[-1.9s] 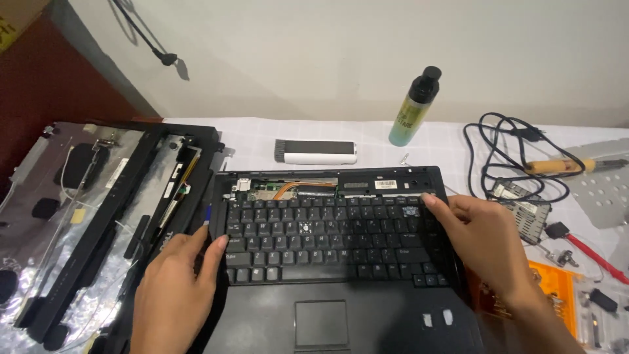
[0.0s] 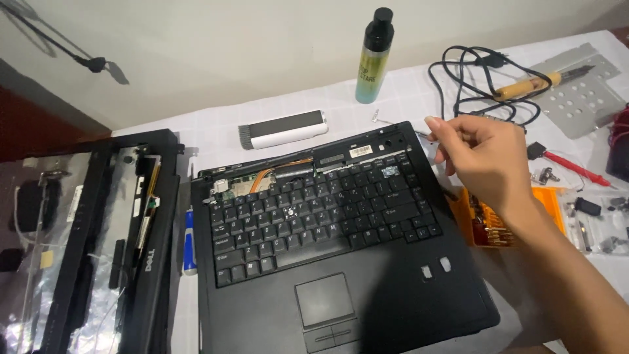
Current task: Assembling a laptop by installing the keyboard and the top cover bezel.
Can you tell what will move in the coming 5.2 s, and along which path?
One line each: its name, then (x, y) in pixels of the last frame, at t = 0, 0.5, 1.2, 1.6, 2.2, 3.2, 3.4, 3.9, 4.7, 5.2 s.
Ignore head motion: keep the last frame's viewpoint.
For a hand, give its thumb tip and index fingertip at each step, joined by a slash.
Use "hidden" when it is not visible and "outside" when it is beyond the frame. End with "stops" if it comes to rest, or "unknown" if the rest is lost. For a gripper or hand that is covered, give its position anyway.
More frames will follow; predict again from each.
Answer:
black Inspiron top cover bezel strip: (86, 254) (86, 254) (86, 254) (86, 254) (86, 254) (86, 254) (86, 254) (86, 254) (72, 260) (143, 178)
right hand: (433, 121)/(427, 145) (438, 120)/(433, 147) (414, 154)/(420, 156) (410, 152)/(418, 151) (417, 139)/(416, 149) (425, 140)/(410, 147) (429, 134)/(404, 144) (422, 145)/(411, 149) (408, 152)/(415, 143) (415, 146)/(408, 148)

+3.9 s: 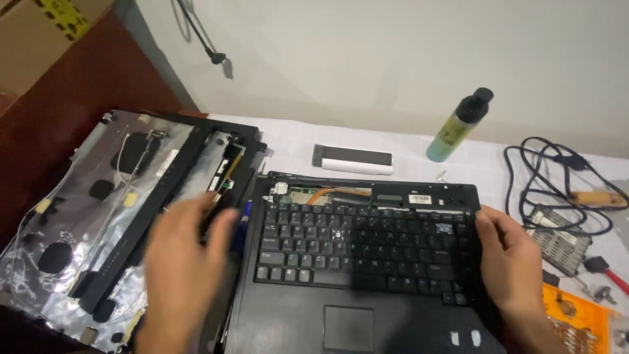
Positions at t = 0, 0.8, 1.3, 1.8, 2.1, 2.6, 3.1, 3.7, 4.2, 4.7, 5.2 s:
black Inspiron top cover bezel strip: (144, 222) (151, 207) (245, 164) (364, 176) (369, 177) (367, 185) (365, 187) (373, 185) (369, 187) (361, 195) (361, 194)
left hand: (229, 215)/(211, 195) (147, 222)/(134, 193) (209, 180)/(227, 160) (371, 171)/(371, 162) (369, 172)/(370, 168) (363, 182)/(370, 174) (364, 185)/(372, 179) (376, 190)/(385, 178) (394, 197)/(390, 176) (377, 209)/(384, 190) (247, 203)/(234, 163)
right hand: (483, 218)/(469, 218) (468, 219)/(474, 213) (476, 216)/(467, 216) (454, 226)/(467, 202) (462, 225)/(472, 197) (459, 227)/(473, 191) (456, 229)/(475, 191) (467, 237)/(488, 191) (476, 244)/(503, 191) (476, 240)/(494, 202) (490, 225)/(498, 189)

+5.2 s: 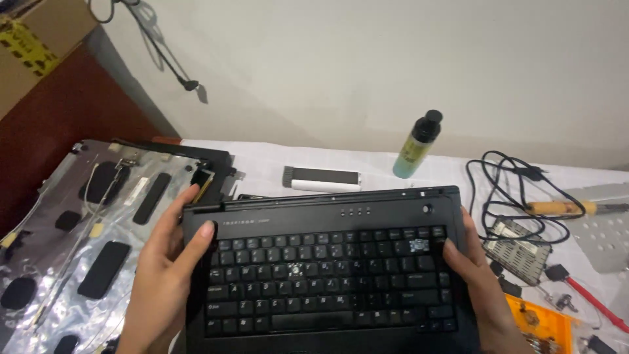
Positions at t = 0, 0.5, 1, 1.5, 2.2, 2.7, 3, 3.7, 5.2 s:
black laptop palmrest with keyboard: (327, 307) (330, 296) (340, 288) (340, 285) (335, 291) (328, 286) (324, 284) stops
black Inspiron top cover bezel strip: (324, 212) (328, 202) (338, 194) (338, 192) (334, 196) (340, 199) (337, 200) (328, 203) (328, 201)
left hand: (209, 228)/(198, 188) (193, 212)/(199, 167) (224, 203)/(213, 147) (223, 189)/(235, 170) (225, 196)/(229, 175) (214, 184)/(210, 170) (206, 185)/(203, 173) (201, 189)/(202, 177) (197, 190)/(196, 177)
right hand: (445, 237)/(456, 202) (449, 235)/(450, 203) (445, 237)/(449, 205) (449, 271)/(460, 227) (463, 233)/(462, 202) (488, 230)/(471, 190) (491, 215)/(475, 195) (506, 211)/(499, 179) (485, 204)/(480, 201)

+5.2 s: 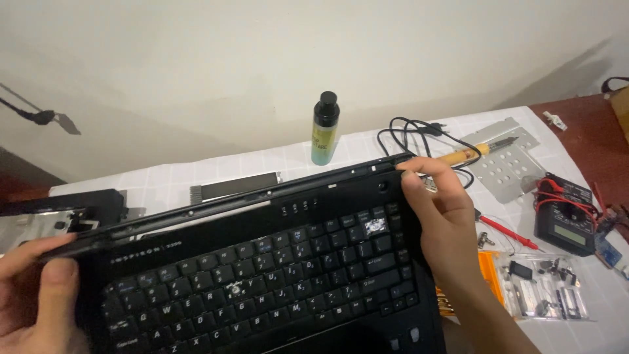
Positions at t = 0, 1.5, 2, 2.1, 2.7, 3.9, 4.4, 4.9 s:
black laptop palmrest with keyboard: (265, 318) (284, 320) (284, 320) (284, 320) (287, 316) (282, 315) stops
black Inspiron top cover bezel strip: (248, 220) (269, 212) (275, 209) (275, 209) (273, 212) (268, 217) (262, 221) (264, 216)
left hand: (65, 259)/(60, 243) (67, 243)/(104, 231) (92, 233)/(108, 231) (97, 233)/(112, 231) (98, 240)/(95, 229) (97, 248)/(109, 251) (79, 249)/(94, 250) (88, 242)/(102, 238)
right hand: (406, 176)/(401, 174) (407, 175)/(414, 137) (414, 175)/(404, 151) (415, 175)/(404, 149) (420, 179)/(415, 163) (403, 181)/(398, 171) (408, 179)/(398, 173) (407, 178)/(393, 165)

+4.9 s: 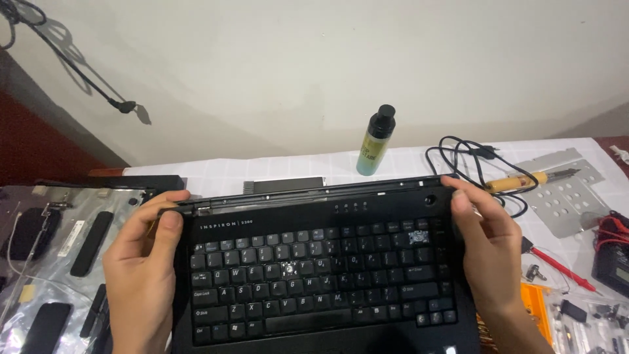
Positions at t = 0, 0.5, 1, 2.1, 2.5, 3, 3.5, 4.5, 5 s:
left hand: (174, 212)/(183, 210) (178, 212)/(187, 211) (166, 211)/(195, 205) (169, 218)/(183, 227) (176, 212)/(188, 207) (183, 210)/(192, 200) (182, 213)/(187, 208) (184, 215)/(185, 201) (183, 214)/(189, 201)
right hand: (457, 195)/(443, 182) (454, 197)/(441, 191) (454, 196)/(447, 191) (459, 205)/(456, 207) (451, 201)/(445, 184) (443, 201)/(435, 183) (449, 203)/(441, 187) (448, 205)/(443, 189) (444, 207)/(442, 193)

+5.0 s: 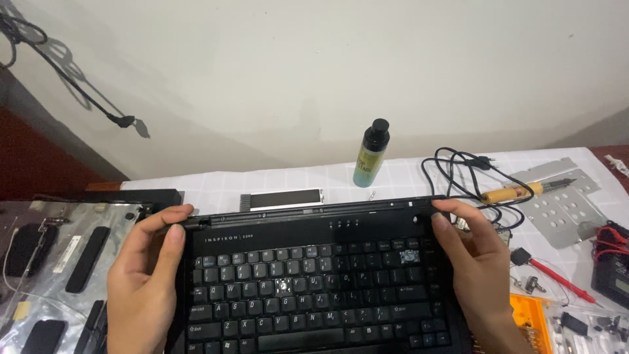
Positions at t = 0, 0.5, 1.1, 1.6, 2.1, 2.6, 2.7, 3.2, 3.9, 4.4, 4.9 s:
black laptop palmrest with keyboard: (314, 323) (316, 321) (315, 319) (316, 318) (315, 312) (314, 313) (316, 314) (320, 319) (313, 318) (326, 320) (336, 326)
black Inspiron top cover bezel strip: (309, 228) (309, 232) (310, 232) (309, 229) (304, 228) (310, 224) (309, 225) (319, 223) (323, 228) (330, 227) (345, 229)
left hand: (177, 230)/(182, 216) (174, 233)/(187, 231) (180, 232)/(192, 230) (184, 230)/(195, 214) (209, 237)/(191, 222) (241, 240)/(217, 205) (268, 245)/(252, 203) (365, 247)/(359, 206) (379, 223)/(368, 226) (387, 224)/(371, 224) (397, 225)/(384, 219)
right hand: (437, 220)/(435, 206) (439, 220)/(437, 213) (442, 220)/(437, 207) (435, 221)/(432, 204) (434, 217)/(427, 189) (412, 237)/(394, 239) (411, 236)/(393, 241) (414, 242)/(399, 237) (417, 259)/(404, 234) (426, 262)/(418, 241) (426, 255)/(415, 233)

